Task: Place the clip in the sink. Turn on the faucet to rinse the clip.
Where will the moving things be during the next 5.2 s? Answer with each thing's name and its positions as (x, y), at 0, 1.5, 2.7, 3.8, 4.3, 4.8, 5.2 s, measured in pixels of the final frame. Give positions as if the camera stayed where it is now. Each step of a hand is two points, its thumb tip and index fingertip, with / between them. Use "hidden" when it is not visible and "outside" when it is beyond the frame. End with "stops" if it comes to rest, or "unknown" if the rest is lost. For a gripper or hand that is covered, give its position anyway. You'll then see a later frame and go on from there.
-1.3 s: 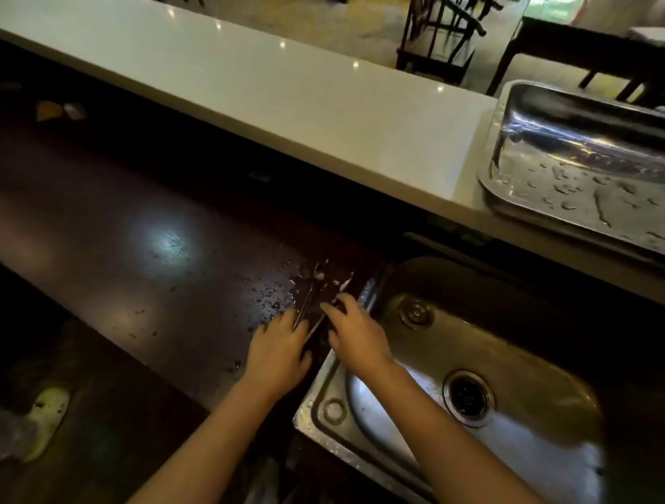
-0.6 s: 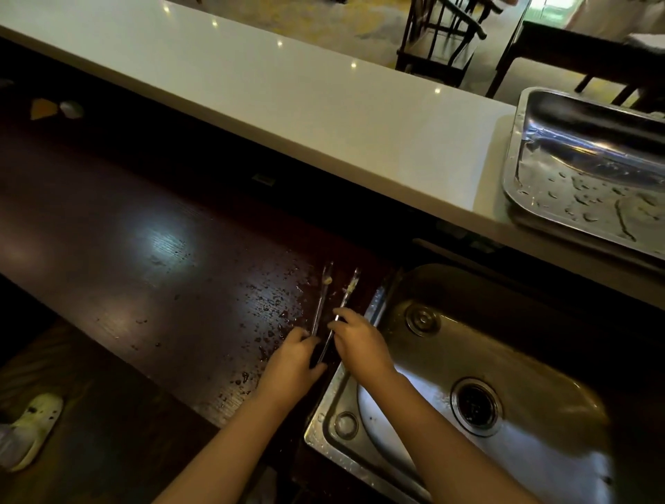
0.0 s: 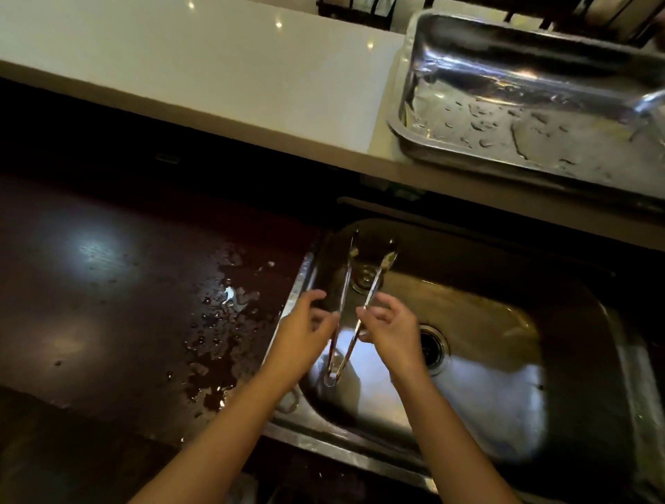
metal tongs (clip): (353, 310) (384, 350) (387, 344) (387, 344) (387, 344) (384, 348) (418, 347)
left hand: (337, 315)/(329, 293) (385, 349)/(377, 339) (488, 446)/(485, 414) (429, 379)/(425, 356) (375, 362)/(374, 341) (370, 372)/(372, 360) (401, 379)/(407, 347)
right hand: (360, 311)/(365, 298) (399, 349)/(395, 343) (603, 494)/outside (464, 375)/(466, 356) (384, 351)/(384, 337) (387, 355)/(383, 355) (419, 343)/(426, 345)

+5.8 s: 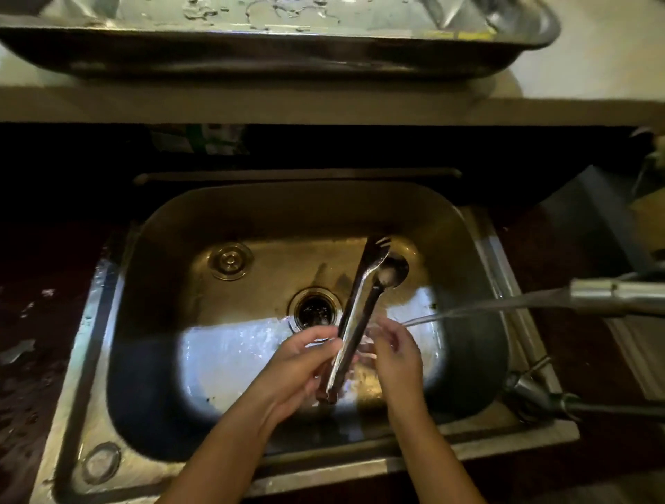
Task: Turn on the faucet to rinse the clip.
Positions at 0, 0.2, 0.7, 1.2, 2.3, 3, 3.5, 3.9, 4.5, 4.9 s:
metal tongs (clip): (359, 315) (380, 324) (381, 340) (382, 338) (404, 322) (358, 344) (384, 347) (392, 354) (387, 356) (392, 341)
left hand: (341, 346)/(344, 334) (360, 338)/(367, 336) (361, 349)/(361, 350) (356, 356)/(355, 351) (376, 347)/(382, 346) (331, 370)/(341, 343) (356, 389)/(366, 363) (357, 382)/(378, 372) (353, 387)/(373, 373) (368, 366)/(385, 357)
right hand: (371, 330)/(368, 322) (409, 363)/(418, 325) (387, 373)/(370, 341) (400, 351)/(388, 313) (424, 327)/(417, 292) (382, 324)/(374, 317) (418, 329)/(423, 312) (442, 357)/(431, 325) (408, 365)/(390, 338) (402, 395)/(373, 368)

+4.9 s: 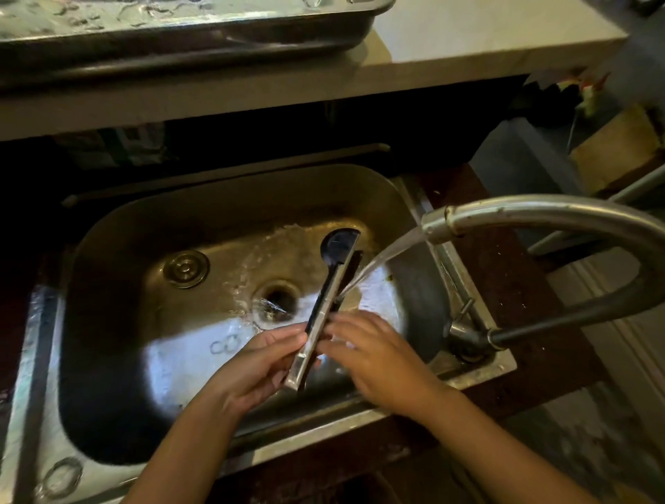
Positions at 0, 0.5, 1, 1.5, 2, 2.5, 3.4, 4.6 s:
metal tongs (clip): (324, 309) (332, 298) (329, 338) (323, 344) (318, 351) (306, 323) (317, 332) (354, 290)
left hand: (309, 337)/(328, 327) (324, 326)/(339, 312) (315, 360)/(327, 360) (320, 349)/(331, 357) (318, 353)/(326, 360) (294, 349)/(296, 319) (314, 329)/(326, 335) (325, 338)/(335, 340)
right hand: (350, 360)/(319, 340) (336, 321)/(354, 292) (342, 295)/(351, 290) (330, 279)/(362, 270) (340, 267)/(360, 274) (350, 268)/(368, 278) (362, 250)/(358, 271) (399, 233)/(397, 226)

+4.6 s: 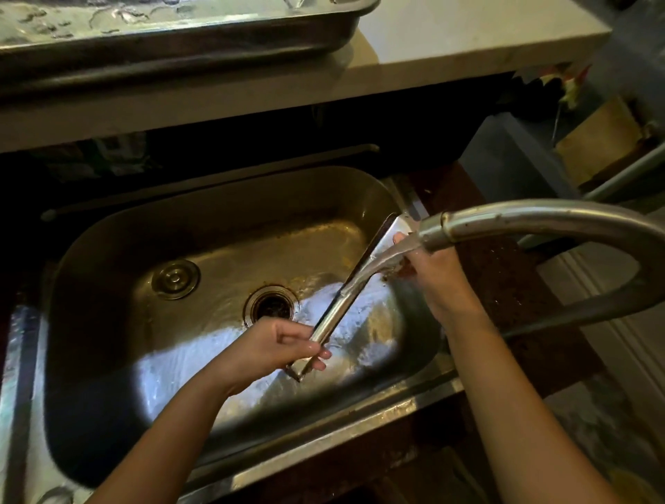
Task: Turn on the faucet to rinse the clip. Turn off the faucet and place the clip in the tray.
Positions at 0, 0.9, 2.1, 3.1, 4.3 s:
metal tongs (clip): (348, 296) (332, 312) (345, 277) (316, 265) (242, 360)
left hand: (321, 346)/(331, 348) (332, 299)/(341, 309) (350, 298)/(359, 291) (330, 286)/(320, 272) (235, 349)/(231, 358)
right hand: (392, 235)/(390, 229) (332, 287)/(332, 264) (415, 320)/(420, 287) (356, 307)/(360, 279) (235, 369)/(236, 375)

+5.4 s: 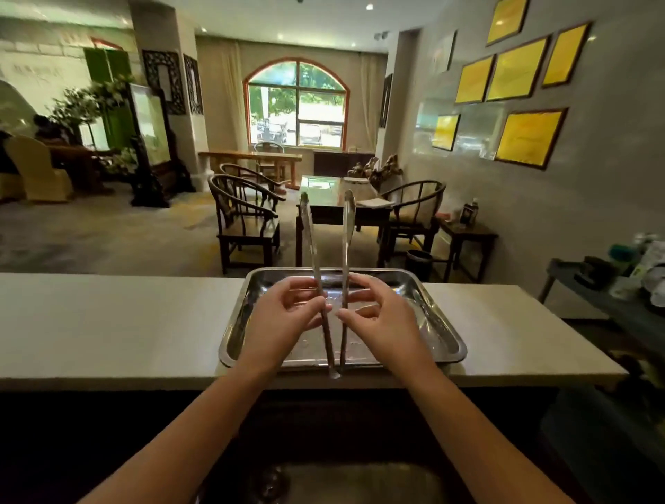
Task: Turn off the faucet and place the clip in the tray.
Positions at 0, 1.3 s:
metal tongs (clip): (330, 283) (337, 324)
left hand: (325, 298)/(324, 279) (335, 325)/(333, 328)
right hand: (334, 308)/(344, 267) (344, 330)/(346, 319)

